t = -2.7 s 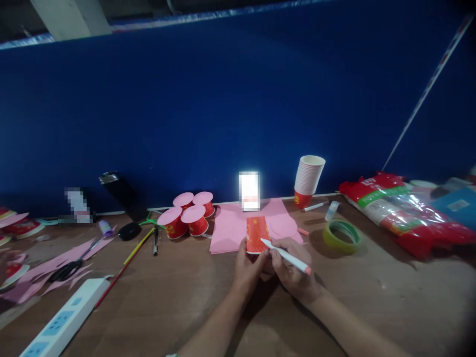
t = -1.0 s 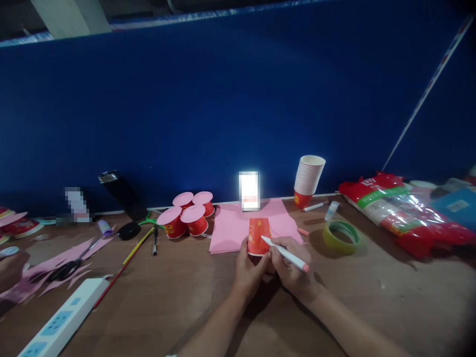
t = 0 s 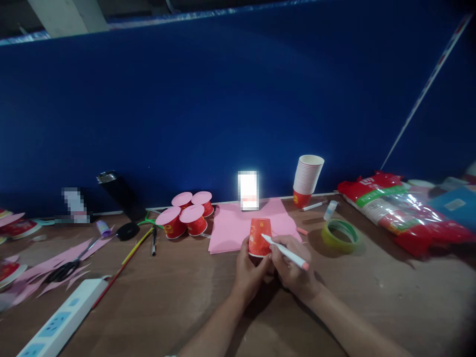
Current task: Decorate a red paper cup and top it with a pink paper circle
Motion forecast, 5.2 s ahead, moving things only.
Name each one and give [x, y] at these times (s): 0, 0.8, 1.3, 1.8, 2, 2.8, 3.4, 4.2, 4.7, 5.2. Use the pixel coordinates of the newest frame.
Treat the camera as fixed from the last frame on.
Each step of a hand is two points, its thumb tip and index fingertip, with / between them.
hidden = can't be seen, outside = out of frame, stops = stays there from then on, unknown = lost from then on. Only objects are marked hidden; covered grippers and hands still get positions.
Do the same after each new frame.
red paper cup: [260, 238] [261, 239] [261, 238] [260, 238] [259, 237] [256, 233] [253, 231] [255, 231] [258, 235] [251, 230]
white marker with pink end: [286, 251] [288, 250] [286, 251] [286, 253] [287, 254] [289, 242] [284, 248] [286, 247] [286, 242] [290, 241]
right hand: [275, 245]/[272, 244] [277, 243]/[274, 242] [275, 245]/[272, 246] [276, 246]/[274, 248] [276, 246]/[274, 249] [279, 237]/[276, 230] [274, 241]/[271, 235] [276, 242]/[273, 231] [278, 238]/[276, 227] [281, 236]/[278, 227]

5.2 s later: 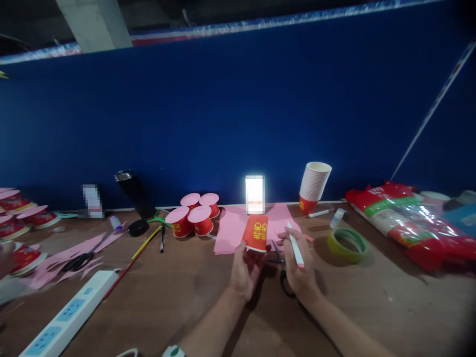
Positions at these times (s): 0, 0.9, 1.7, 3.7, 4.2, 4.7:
red paper cup: [256, 233] [271, 243] [255, 247] [249, 271] stops
white marker with pink end: [295, 246] [299, 239] [269, 242] [317, 236] [322, 247] [322, 247]
left hand: [248, 240]/[254, 234] [260, 247]/[267, 233] [215, 232]/[227, 237] [223, 230]/[228, 234] stops
right hand: [286, 240]/[284, 232] [287, 237]/[291, 224] [258, 246]/[263, 227] [314, 245]/[309, 235] unknown

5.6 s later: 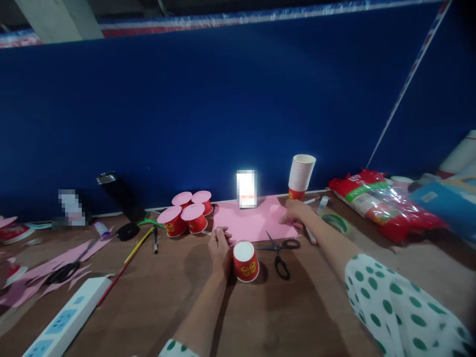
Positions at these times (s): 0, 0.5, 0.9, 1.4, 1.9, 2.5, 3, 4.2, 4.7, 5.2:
red paper cup: [245, 262] [245, 262] [245, 262] [247, 262] [244, 256] [235, 250] [241, 254] [242, 248] stops
pink paper circle: [279, 212] [282, 209] [286, 225] [282, 232] [279, 236] [276, 239] [273, 243] [283, 239] [281, 246] [281, 245]
left hand: [221, 227]/[228, 229] [222, 226]/[228, 229] [218, 222]/[226, 223] [251, 262]/[234, 228] [243, 251]/[237, 236] [221, 236]/[231, 234] [231, 244]/[234, 234] [279, 265]/[281, 248] [276, 266]/[276, 241] [273, 265]/[281, 248]
right hand: [281, 224]/[286, 212] [280, 212]/[286, 202] [286, 222]/[285, 216] [283, 229]/[285, 218] [282, 231]/[282, 221] [278, 234]/[278, 223] [276, 238]/[274, 227] [283, 229]/[279, 224] [278, 234]/[274, 230] [279, 234]/[273, 230]

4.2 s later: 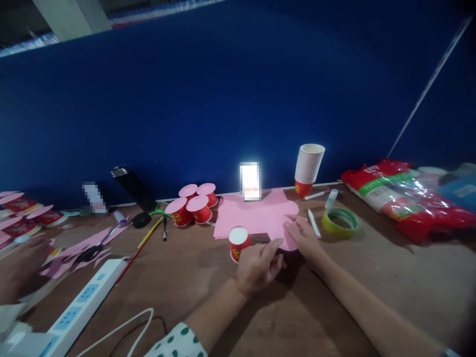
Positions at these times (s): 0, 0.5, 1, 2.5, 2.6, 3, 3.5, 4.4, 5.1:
pink paper circle: [283, 232] [281, 239] [281, 239] [264, 224] [264, 224] [264, 224] [267, 225] [277, 225] [271, 227]
black-handled scissors: hidden hidden hidden [279, 246] [279, 246] [279, 247] [292, 262] stops
left hand: [278, 258]/[282, 241] [276, 258]/[277, 234] [272, 257]/[282, 241] [266, 248]/[263, 226] [265, 248]/[263, 226] [266, 249]/[263, 227] [266, 249]/[263, 227] [270, 238]/[261, 223] [270, 238]/[269, 234]
right hand: [285, 223]/[281, 217] [280, 227]/[276, 223] [281, 227]/[275, 223] [286, 237]/[289, 239] stops

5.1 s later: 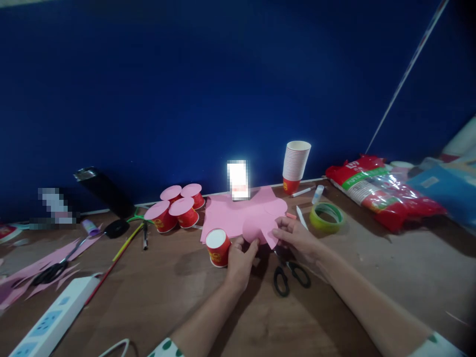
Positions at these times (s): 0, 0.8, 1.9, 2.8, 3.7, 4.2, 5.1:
left hand: [261, 239]/[260, 234] [263, 240]/[262, 235] [264, 242]/[244, 223] [262, 241]/[250, 225] [262, 239]/[245, 224] stops
right hand: [270, 232]/[275, 229] [264, 234]/[273, 233] [265, 245]/[267, 233] [264, 237]/[270, 233] [266, 228]/[271, 235] [264, 239]/[265, 228] [269, 230]/[270, 225]

